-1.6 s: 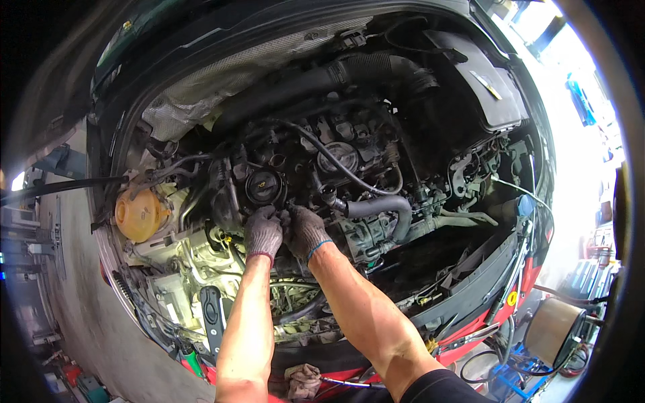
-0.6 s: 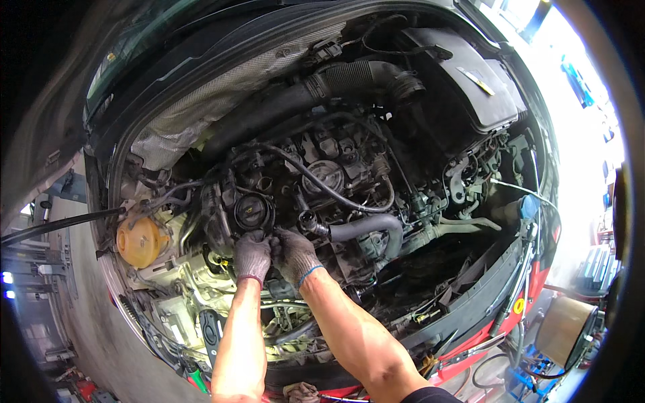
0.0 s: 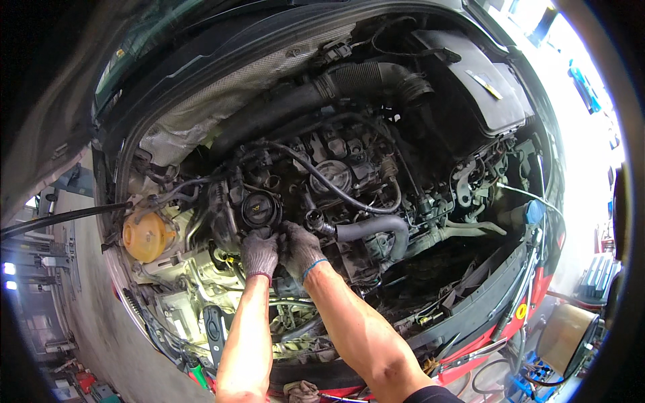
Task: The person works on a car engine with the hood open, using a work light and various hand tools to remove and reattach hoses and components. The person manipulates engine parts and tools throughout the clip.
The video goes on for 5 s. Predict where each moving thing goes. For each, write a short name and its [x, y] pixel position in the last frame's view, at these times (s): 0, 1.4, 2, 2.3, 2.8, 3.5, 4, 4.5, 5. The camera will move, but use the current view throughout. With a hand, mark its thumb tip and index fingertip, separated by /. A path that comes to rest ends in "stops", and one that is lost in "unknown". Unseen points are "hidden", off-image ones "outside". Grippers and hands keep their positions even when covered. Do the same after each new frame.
left hand: [277, 232]/[273, 229] [271, 238]/[277, 224] [280, 232]/[276, 230] [279, 232]/[276, 232] [280, 234]/[275, 228] [279, 232]/[274, 230] [285, 233]/[276, 228] [303, 233]/[281, 226] [290, 229]/[279, 220]
right hand: [284, 225]/[281, 229] [282, 235]/[278, 237] [302, 278]/[307, 271] [326, 271]/[327, 262] [318, 266]/[321, 255] [315, 264]/[323, 257] [312, 263]/[322, 257] [315, 262]/[321, 253] [312, 268]/[319, 259]

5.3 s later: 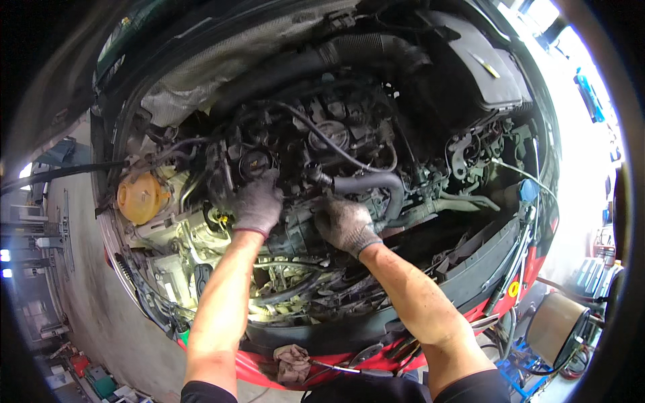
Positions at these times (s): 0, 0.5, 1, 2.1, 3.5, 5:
long thin black hose: [331, 144] [331, 144] [331, 144] [331, 144] [322, 171] [337, 131]
thick black elbow hose: [373, 181] [373, 181] [373, 181] [373, 181] [372, 186] [351, 183]
left hand: [285, 187]/[277, 175] [288, 188]/[280, 185] [225, 219]/[225, 216] [255, 213]/[246, 213] [268, 178]/[259, 164] [331, 138]/[308, 123]
right hand: [318, 218]/[320, 207] [319, 217]/[322, 209] [320, 218]/[321, 206] [322, 218]/[326, 208] [391, 205]/[398, 179] [357, 197]/[360, 161]

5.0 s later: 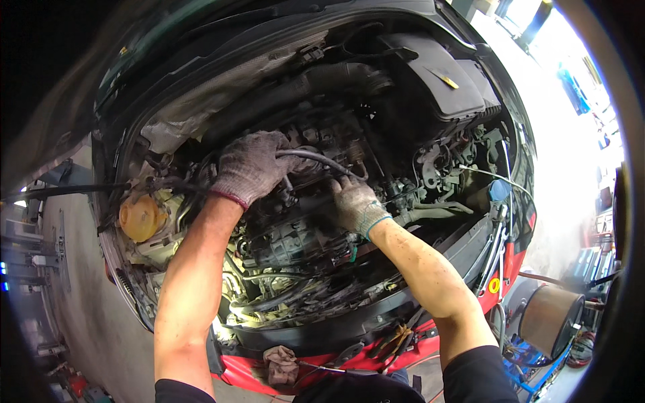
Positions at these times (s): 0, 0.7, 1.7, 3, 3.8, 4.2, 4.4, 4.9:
long thin black hose: [308, 155] [316, 156] [307, 155] [291, 177] [307, 204] stops
thick black elbow hose: [324, 199] [328, 192] [349, 191] [350, 191] [336, 199] [329, 204] [327, 205] [335, 191]
left hand: [299, 161]/[282, 150] [286, 165]/[278, 154] [279, 155]/[281, 139] [265, 180]/[264, 162] [300, 196]/[299, 197] [295, 195]/[294, 193] [297, 193]/[295, 193] [234, 283]/[232, 269]
right hand: [332, 211]/[333, 180] [329, 201]/[328, 179] [301, 206]/[308, 193] [303, 203]/[311, 188] [318, 207]/[321, 186] [317, 212]/[316, 193] [322, 206]/[318, 188] [386, 354]/[381, 342]

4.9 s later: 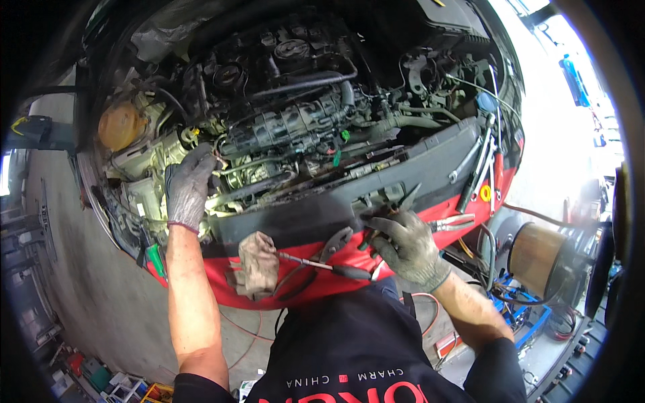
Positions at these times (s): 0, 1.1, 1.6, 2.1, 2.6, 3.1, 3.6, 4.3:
black-handled ratchet wrench with extension: [321, 265] [319, 259] [271, 165] [265, 154] [268, 148] [265, 148] [266, 149] [268, 152]
dirty beige rag: [256, 265] [256, 252] [260, 260] stops
left hand: [212, 156]/[211, 148] [278, 266]/[278, 258] [271, 176]/[277, 169] [263, 150]/[268, 156] [259, 135]/[269, 148] [260, 137]/[267, 146] [277, 157]/[271, 146] [249, 132]/[271, 126]
right hand: [380, 242]/[374, 224] [356, 295]/[362, 272] [277, 204]/[285, 179] [272, 181]/[280, 164] [267, 166]/[274, 153] [267, 163]/[271, 157] [259, 163]/[261, 160] [274, 156]/[280, 140]

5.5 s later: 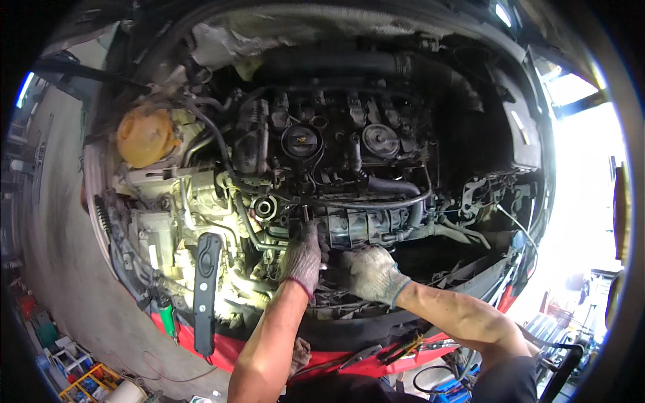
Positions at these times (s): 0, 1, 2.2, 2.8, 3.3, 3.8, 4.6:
black-handled ratchet wrench with extension: [324, 266] [322, 258] [316, 264] [314, 256] [287, 244] [312, 248] [310, 251]
left hand: [314, 219]/[322, 237] [309, 209]/[308, 227] [283, 221]/[304, 232] [280, 215]/[299, 223] [277, 216]/[291, 213] [290, 214]/[304, 222] [289, 215]/[300, 222]
right hand: [335, 275]/[344, 266] [335, 274]/[364, 262] [332, 281]/[354, 250] [327, 266]/[348, 243] [292, 253]/[293, 231] [310, 266]/[328, 237] [316, 263]/[330, 250]

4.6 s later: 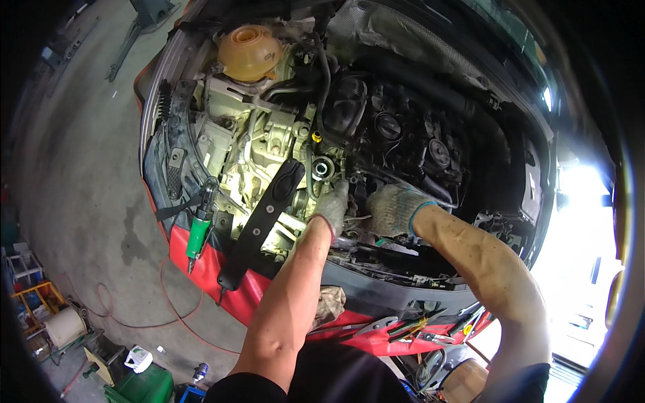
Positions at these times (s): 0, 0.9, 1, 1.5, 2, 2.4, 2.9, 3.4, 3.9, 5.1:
black-handled ratchet wrench with extension: [357, 218] [362, 217] [363, 217] [365, 217] [350, 216] [373, 250] [398, 270] [396, 242] [392, 240] [393, 208]
left hand: [343, 182]/[347, 192] [356, 193]/[356, 199] [355, 186]/[360, 188] [353, 182]/[348, 191] [350, 185]/[347, 186] [365, 213]/[364, 232] [387, 228]/[382, 247] [398, 212]/[373, 206] [392, 209]/[360, 211] [363, 196]/[360, 192]
right hand: [372, 224]/[382, 219] [341, 210]/[349, 214] [347, 206]/[351, 211] [357, 226]/[379, 213] [360, 228]/[379, 218] [377, 270]/[392, 252] [419, 273]/[421, 261] [417, 249]/[416, 244] [409, 249]/[412, 240] [431, 228]/[416, 227]

